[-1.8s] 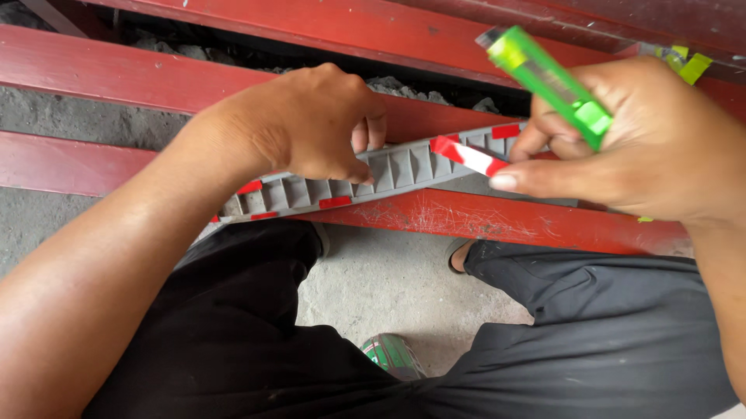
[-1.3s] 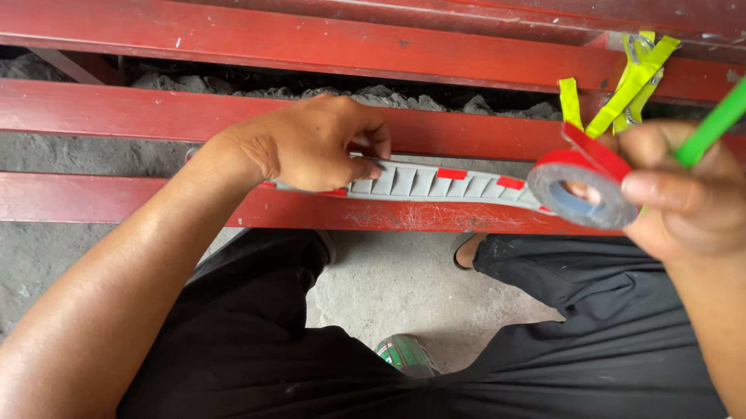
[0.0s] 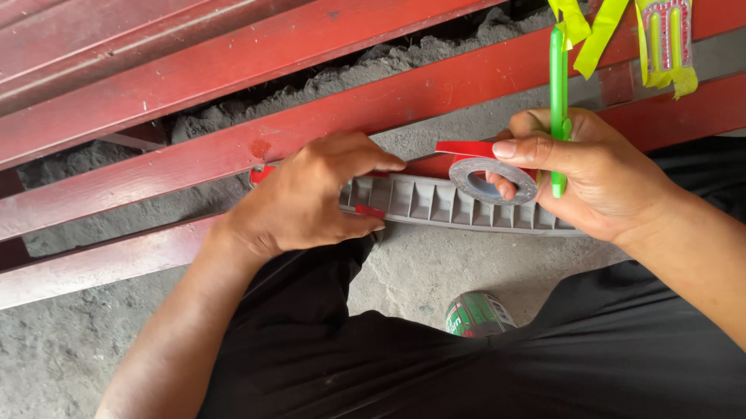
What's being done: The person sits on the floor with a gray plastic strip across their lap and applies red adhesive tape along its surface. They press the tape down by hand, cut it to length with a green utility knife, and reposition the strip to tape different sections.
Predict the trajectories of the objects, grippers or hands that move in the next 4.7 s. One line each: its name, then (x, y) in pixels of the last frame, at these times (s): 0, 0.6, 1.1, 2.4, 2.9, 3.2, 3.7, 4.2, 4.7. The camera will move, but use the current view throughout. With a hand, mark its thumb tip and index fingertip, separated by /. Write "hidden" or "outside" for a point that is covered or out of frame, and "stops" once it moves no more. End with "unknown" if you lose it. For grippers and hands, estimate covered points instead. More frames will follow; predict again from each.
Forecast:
gray ribbed plastic strip: (434, 201) (430, 190) (428, 193) (429, 206) (431, 196) (430, 192) (426, 187) (426, 181) (420, 180)
roll of red adhesive tape: (492, 179) (532, 188) (560, 172) (513, 192) (483, 166) (485, 165) (484, 170) (482, 168) (484, 187)
green utility knife: (559, 107) (613, 98) (635, 78) hidden (453, 132) (451, 141) (452, 151) (451, 149) (443, 174)
left hand: (374, 226)/(399, 165) (378, 229)/(381, 162) (429, 213)/(427, 164) (397, 202)/(402, 199) (402, 197)/(407, 187) (406, 196)/(408, 184) (403, 192)/(405, 181) (405, 189)/(404, 176) (401, 184)/(405, 167)
right hand: (508, 148)/(548, 162) (564, 159)/(602, 170) (555, 145)/(566, 169) (457, 172)/(502, 176) (449, 180)/(480, 171) (462, 179)/(502, 176) (456, 174)/(496, 168) (447, 170)/(497, 162) (448, 187)/(483, 176)

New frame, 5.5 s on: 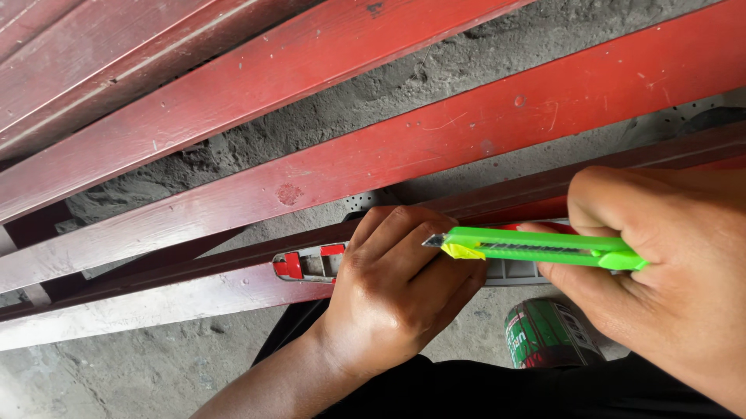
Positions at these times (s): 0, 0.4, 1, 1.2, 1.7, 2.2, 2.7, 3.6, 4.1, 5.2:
gray ribbed plastic strip: (501, 269) (497, 273) (488, 268) (492, 269) (507, 278) (509, 279) (507, 279) (513, 280) (515, 281) (479, 200)
roll of red adhesive tape: (548, 228) (551, 232) hidden hidden hidden hidden hidden hidden (622, 278) hidden
green utility knife: (539, 248) (542, 252) (579, 238) (593, 238) (592, 239) (578, 254) (581, 235) (568, 244) (567, 228) (579, 175)
left hand: (478, 271)/(469, 262) (476, 262)/(468, 239) (455, 243)/(461, 222) (472, 247)/(481, 223) (481, 253)/(488, 233) (457, 259)/(487, 237) (480, 251)/(489, 224) (481, 259)/(490, 244) (498, 254)/(482, 245) (467, 170)/(457, 159)
right hand: (552, 251)/(620, 268) (553, 255)/(621, 269) (576, 255)/(638, 263) (585, 256)/(647, 266) (583, 254)/(654, 278) (573, 267)/(650, 269) (563, 252)/(638, 258) (560, 261)/(629, 267) (559, 255)/(621, 261) (532, 177)/(612, 168)

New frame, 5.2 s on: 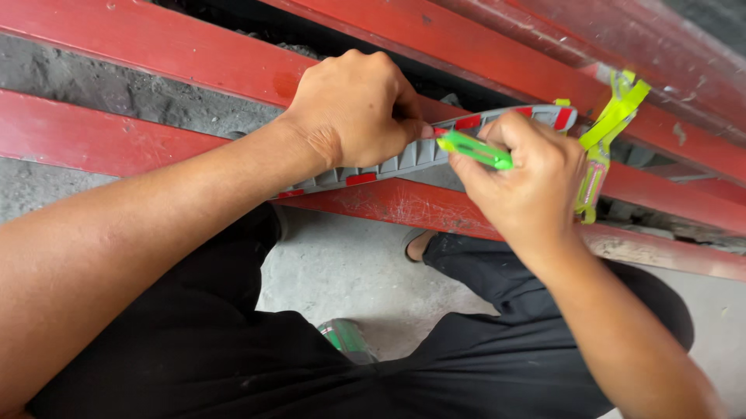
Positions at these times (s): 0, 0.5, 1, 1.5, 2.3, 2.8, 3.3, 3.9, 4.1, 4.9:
gray ribbed plastic strip: (408, 157) (403, 136) (415, 120) (423, 113) (414, 112) (418, 115) (414, 116) stops
roll of red adhesive tape: hidden (474, 122) (481, 61) (483, 67) stops
green utility knife: (476, 149) (443, 183) (474, 128) (535, 126) (451, 132) (462, 142) (454, 137) (449, 134) stops
left hand: (415, 133)/(406, 128) (405, 104)/(403, 106) (415, 92)/(411, 90) (419, 86)/(418, 86) (405, 82)/(413, 84) (421, 95)/(417, 89) (418, 87)/(408, 89) (423, 88)/(405, 88) (422, 90)/(406, 87) (417, 96)/(410, 87)
right hand: (454, 144)/(490, 149) (438, 121)/(475, 163) (444, 87)/(481, 115) (489, 108)/(521, 114) (447, 146)/(458, 105) (454, 151)/(468, 118) (448, 149)/(461, 115) (446, 144)/(455, 110) stops

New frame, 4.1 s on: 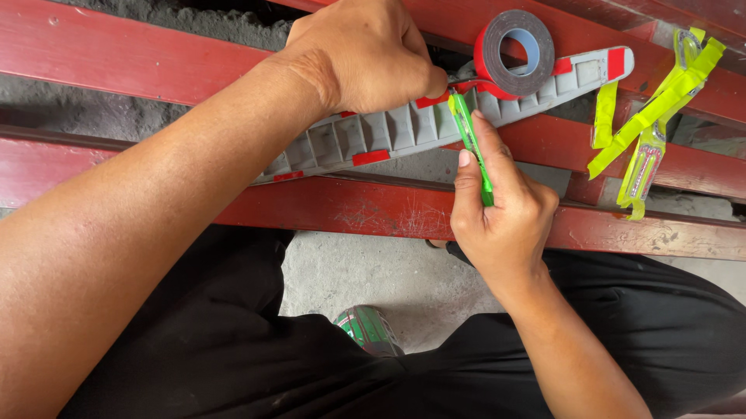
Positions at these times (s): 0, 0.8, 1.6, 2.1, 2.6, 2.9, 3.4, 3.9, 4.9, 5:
gray ribbed plastic strip: (429, 122) (428, 123) (429, 125) (429, 124) (428, 124) (428, 125) (426, 126) (418, 135) stops
roll of red adhesive tape: (514, 52) (514, 52) (514, 52) (514, 52) (514, 52) (514, 52) (514, 52) (508, 54) (703, 56) (717, 43)
green utility knife: (471, 143) (467, 139) (465, 135) (465, 137) (463, 140) (465, 141) (473, 154) (510, 101) (708, 95) (703, 90)
left hand: (438, 92)/(419, 85) (433, 98)/(423, 85) (433, 98)/(421, 90) (432, 96)/(423, 89) (430, 97)/(421, 90) (431, 94)/(422, 88) (430, 95)/(423, 88) (423, 106)/(422, 96) (436, 106)/(414, 99) (440, 117)/(414, 102)
right hand: (467, 153)/(478, 114) (468, 155)/(476, 113) (468, 158)/(472, 114) (469, 161)/(474, 118) (467, 166)/(472, 124) (469, 169)/(473, 126) (482, 180)/(486, 141) (480, 126)/(511, 116) (663, 109)/(696, 127) (679, 106)/(696, 100)

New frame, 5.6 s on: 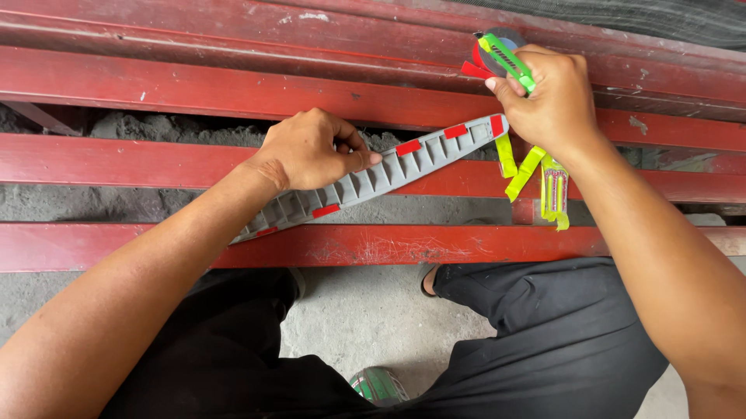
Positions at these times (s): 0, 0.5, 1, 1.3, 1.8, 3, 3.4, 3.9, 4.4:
gray ribbed plastic strip: (367, 180) (359, 179) (357, 199) (389, 271) (400, 257) (376, 219) (369, 215) (362, 213) (359, 211)
roll of red adhesive tape: (499, 51) (494, 56) (530, 59) (553, 73) (553, 73) hidden hidden hidden hidden
green utility knife: (508, 62) (499, 58) (529, 54) (647, 44) (472, 290) (428, 272) (422, 273) (417, 269) (415, 268)
left hand: (378, 166)/(361, 162) (362, 163)/(346, 156) (344, 173)/(345, 190) (379, 221)/(377, 238) (401, 269)/(384, 275) (377, 255)/(358, 217) (372, 246)/(355, 211) (366, 245)/(350, 208) (360, 245)/(347, 208)
right hand: (493, 81)/(505, 81) (482, 77)/(506, 86) (500, 70)/(527, 66) (614, 31)/(618, 71) (476, 303)/(496, 303) (421, 270)/(420, 250) (418, 270)/(420, 253) (414, 268)/(412, 247) (410, 265)/(409, 246)

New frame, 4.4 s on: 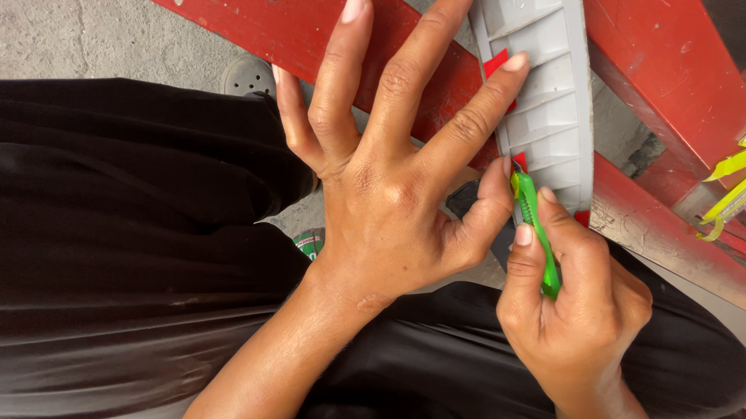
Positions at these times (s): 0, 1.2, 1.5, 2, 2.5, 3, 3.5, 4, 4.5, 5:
gray ribbed plastic strip: (545, 99) (572, 140) (574, 150) (502, 134) (504, 119) (505, 121) (511, 112) (505, 69) (503, 57) (471, 34)
green utility knife: (536, 230) (603, 229) (599, 223) (575, 222) (563, 208) (541, 237) (507, 229) (509, 219) (499, 209) (546, 211)
left hand: (498, 161)/(523, 77) (569, 199)/(494, 35) (554, 172)/(543, 37) (493, 175)/(453, 77) (492, 170)/(442, 72) (491, 175)/(460, 86) (475, 161)/(460, 120) (476, 132)/(456, 88) (463, 125)/(449, 75) (457, 109)/(404, 41)
right hand: (528, 219)/(552, 195) (601, 256)/(591, 188) (596, 263)/(587, 190) (603, 268)/(556, 203) (593, 245)/(544, 211) (542, 256)/(548, 232) (504, 254)/(536, 198) (496, 208)/(526, 172) (489, 197)/(511, 171) (532, 193)/(567, 163)

